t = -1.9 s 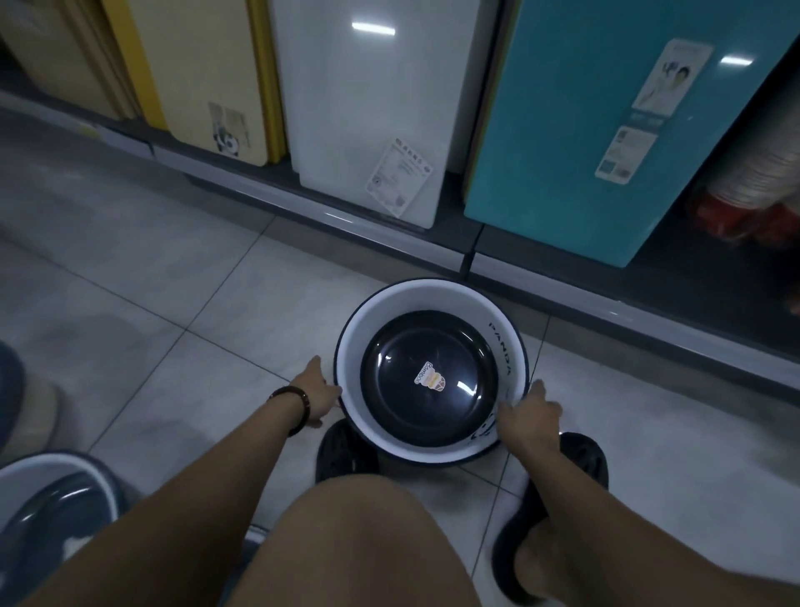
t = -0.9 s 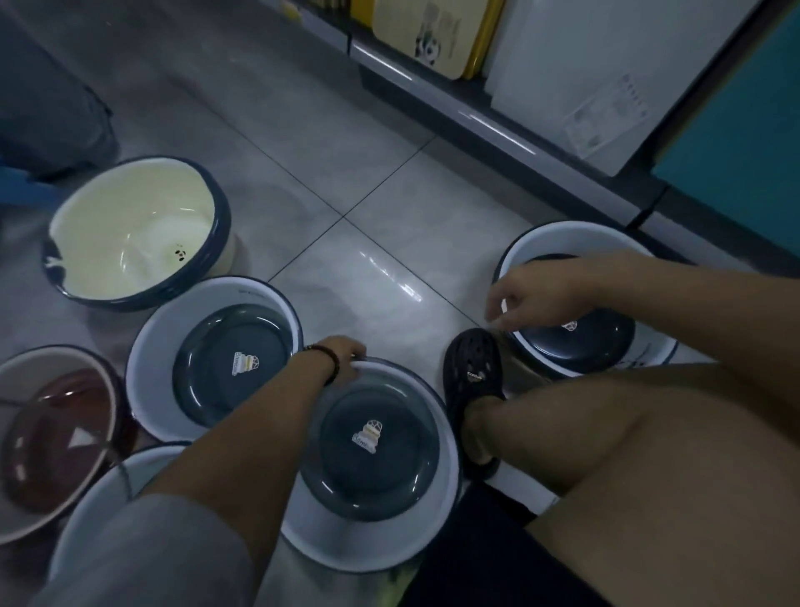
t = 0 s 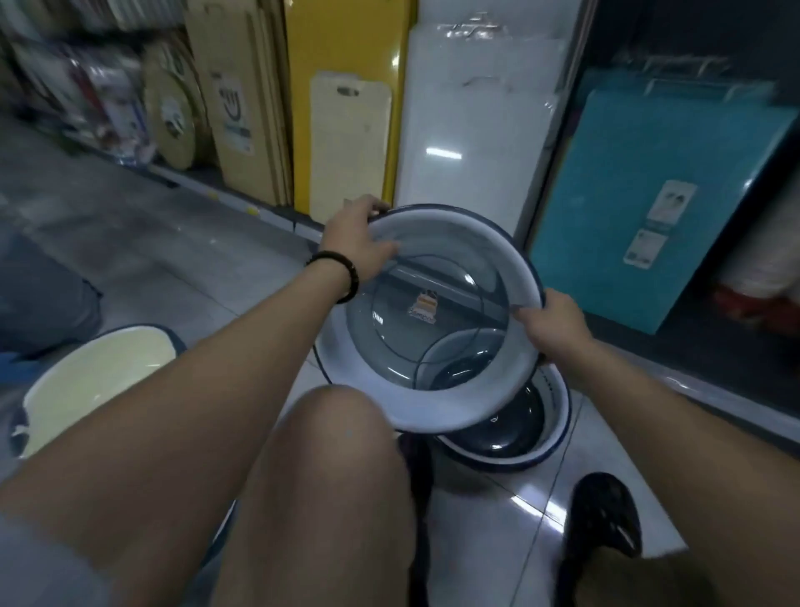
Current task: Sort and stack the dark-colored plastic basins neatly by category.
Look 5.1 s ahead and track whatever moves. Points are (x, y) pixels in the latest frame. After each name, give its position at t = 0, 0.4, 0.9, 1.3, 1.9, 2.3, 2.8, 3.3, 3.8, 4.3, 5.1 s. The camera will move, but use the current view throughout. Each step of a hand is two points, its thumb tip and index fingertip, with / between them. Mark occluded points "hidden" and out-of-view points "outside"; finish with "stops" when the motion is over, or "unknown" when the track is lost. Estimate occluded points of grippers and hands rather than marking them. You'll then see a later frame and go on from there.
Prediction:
dark blue panda basin: (429, 318) (479, 378) (492, 403) (487, 408) (481, 428) (495, 417) (510, 408) (510, 408) (510, 408) (510, 408) hidden
dark blue panda basin: (176, 479) (176, 479) (176, 479) (176, 479) (176, 479) (176, 479) (176, 479) (167, 495) (215, 454) (382, 353) (506, 384)
left hand: (399, 242)/(389, 213) (410, 356)/(394, 337) (432, 374)/(424, 355) (438, 391)/(423, 359) (435, 395)/(417, 364) (440, 386)/(433, 371) (167, 395)/(164, 397) (156, 393)/(156, 385) (191, 380)/(183, 372) (291, 358)/(273, 350) (433, 359)/(435, 341)
right hand: (515, 306)/(517, 305) (558, 377)/(562, 377) (553, 413)/(562, 421) (563, 408)/(569, 405) (553, 437)/(568, 429) (508, 400)/(529, 391) (250, 485)/(252, 492) (209, 492)/(236, 490) (254, 427)/(254, 423) (454, 339)/(450, 344) (580, 421)/(582, 426)

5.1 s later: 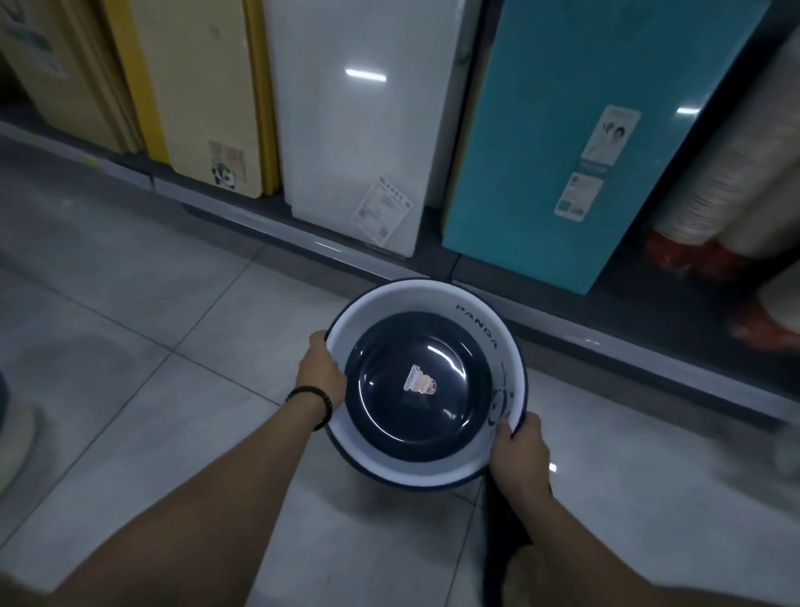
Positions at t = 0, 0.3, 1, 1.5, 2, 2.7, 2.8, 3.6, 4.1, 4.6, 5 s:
dark blue panda basin: (424, 383) (413, 389) (314, 409) (72, 499) outside outside outside outside hidden hidden hidden
dark blue panda basin: hidden hidden hidden outside outside outside outside outside (81, 486) (102, 491) (115, 480)
left hand: (330, 366)/(332, 339) (337, 359)/(340, 335) (247, 444)/(223, 413) (39, 604)/outside outside outside outside outside outside outside outside
right hand: (508, 420)/(510, 424) (486, 442)/(486, 449) (403, 402)/(400, 390) (198, 445)/(200, 420) outside outside outside (15, 442)/(10, 440) (178, 428)/(150, 410) (185, 445)/(181, 394) (40, 496)/(64, 467)

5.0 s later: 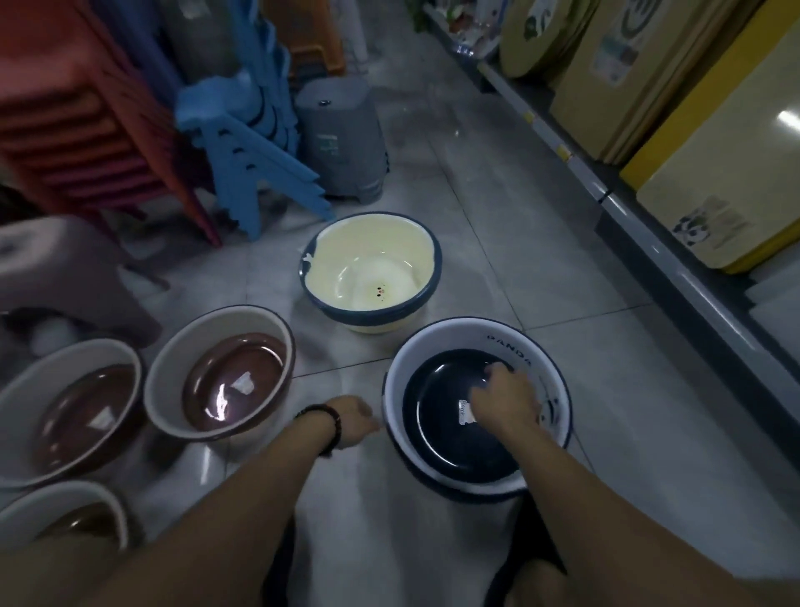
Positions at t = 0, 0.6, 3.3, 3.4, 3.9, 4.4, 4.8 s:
brown panda basin: (220, 372) (220, 372) (477, 403) (465, 397) stops
brown panda basin: (62, 526) (62, 526) (62, 526) (62, 526) (62, 526) outside (32, 601)
left hand: (383, 418)/(367, 411) (140, 398)/(143, 407) (381, 405)/(376, 406) (382, 382)/(374, 383) (112, 432)/(114, 429) outside outside
right hand: (477, 393)/(485, 381) (245, 402)/(251, 406) (509, 392)/(547, 365) (484, 378)/(495, 355) (175, 447)/(172, 440) (76, 598)/(81, 594) (48, 564)/(69, 560)

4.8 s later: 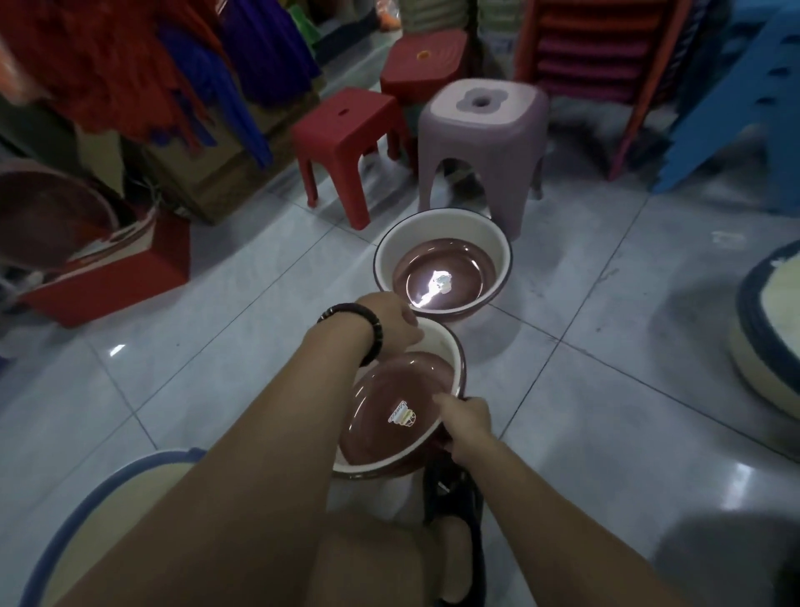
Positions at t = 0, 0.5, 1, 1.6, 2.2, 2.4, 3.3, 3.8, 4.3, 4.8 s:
brown panda basin: (390, 398) (556, 359) outside outside outside outside stops
brown panda basin: (442, 264) (442, 264) (442, 264) (442, 264) (442, 264) (442, 264) (442, 264) (442, 267) (480, 317) (645, 386)
left hand: (423, 329)/(417, 325) (533, 322)/(485, 301) outside outside outside outside (451, 343)/(445, 323) (438, 323)/(432, 308) (461, 330)/(456, 322) (559, 329)/(503, 284)
right hand: (432, 398)/(435, 402) (798, 397)/(769, 405) outside outside outside outside (495, 340)/(508, 334) (455, 317)/(463, 304) (515, 340)/(530, 348) outside

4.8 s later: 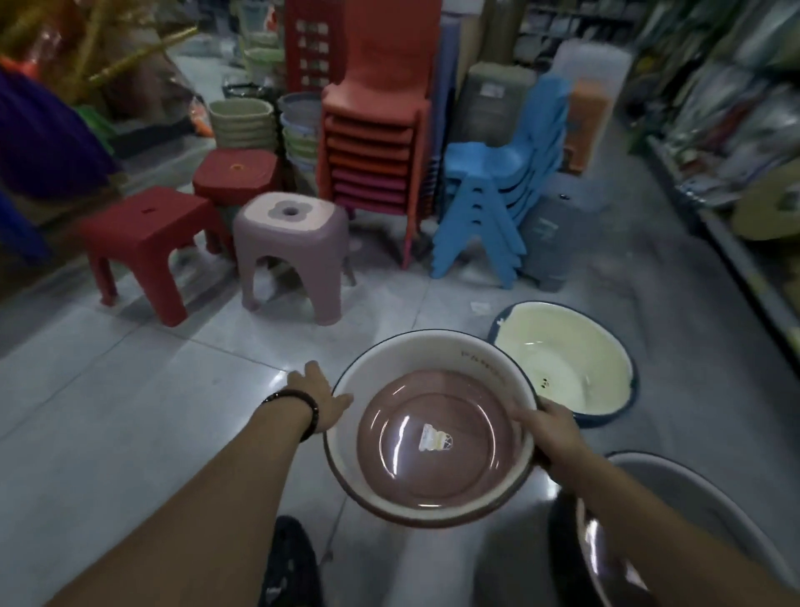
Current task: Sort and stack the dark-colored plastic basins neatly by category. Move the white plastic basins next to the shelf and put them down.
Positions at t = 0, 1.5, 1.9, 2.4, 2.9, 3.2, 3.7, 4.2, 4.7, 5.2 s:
brown panda basin: (431, 427) (669, 572) (665, 574) (687, 577) (697, 587) stops
left hand: (352, 395)/(307, 366) (601, 512)/(582, 495) (594, 514)/(569, 495) (650, 537)/(614, 482) (653, 519)/(619, 496) (568, 477)/(552, 451) outside/(780, 271) unknown
right hand: (511, 417)/(508, 410) outside outside outside (740, 550)/(727, 517) (625, 462)/(637, 431) outside unknown

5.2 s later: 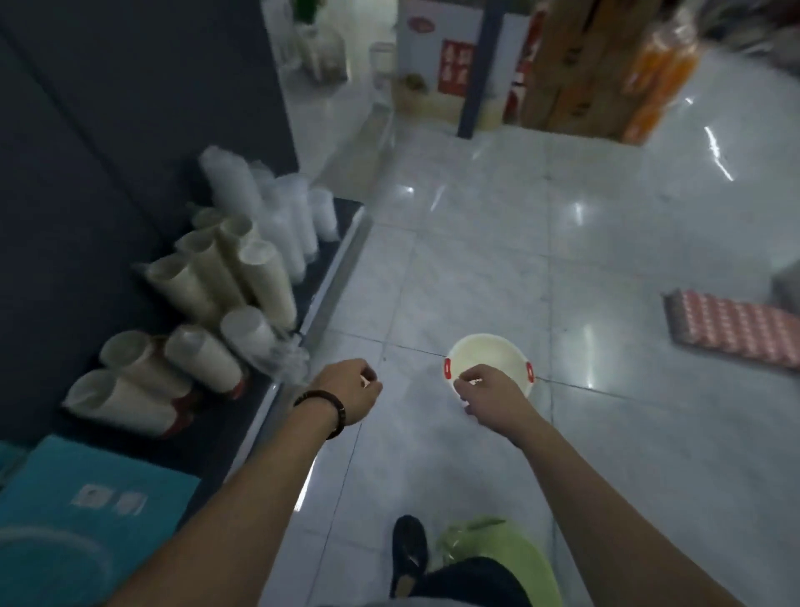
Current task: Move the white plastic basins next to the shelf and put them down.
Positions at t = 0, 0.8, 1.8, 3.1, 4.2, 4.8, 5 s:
white basin with red handles: (489, 369) (489, 369) (490, 365) (631, 382) outside hidden hidden
left hand: (379, 383)/(374, 384) (463, 282)/(456, 285) (454, 362)/(454, 367) (632, 315)/(624, 321) outside unknown
right hand: (454, 381)/(457, 385) (533, 330)/(540, 339) (532, 368)/(531, 375) (674, 478)/(655, 467) outside unknown

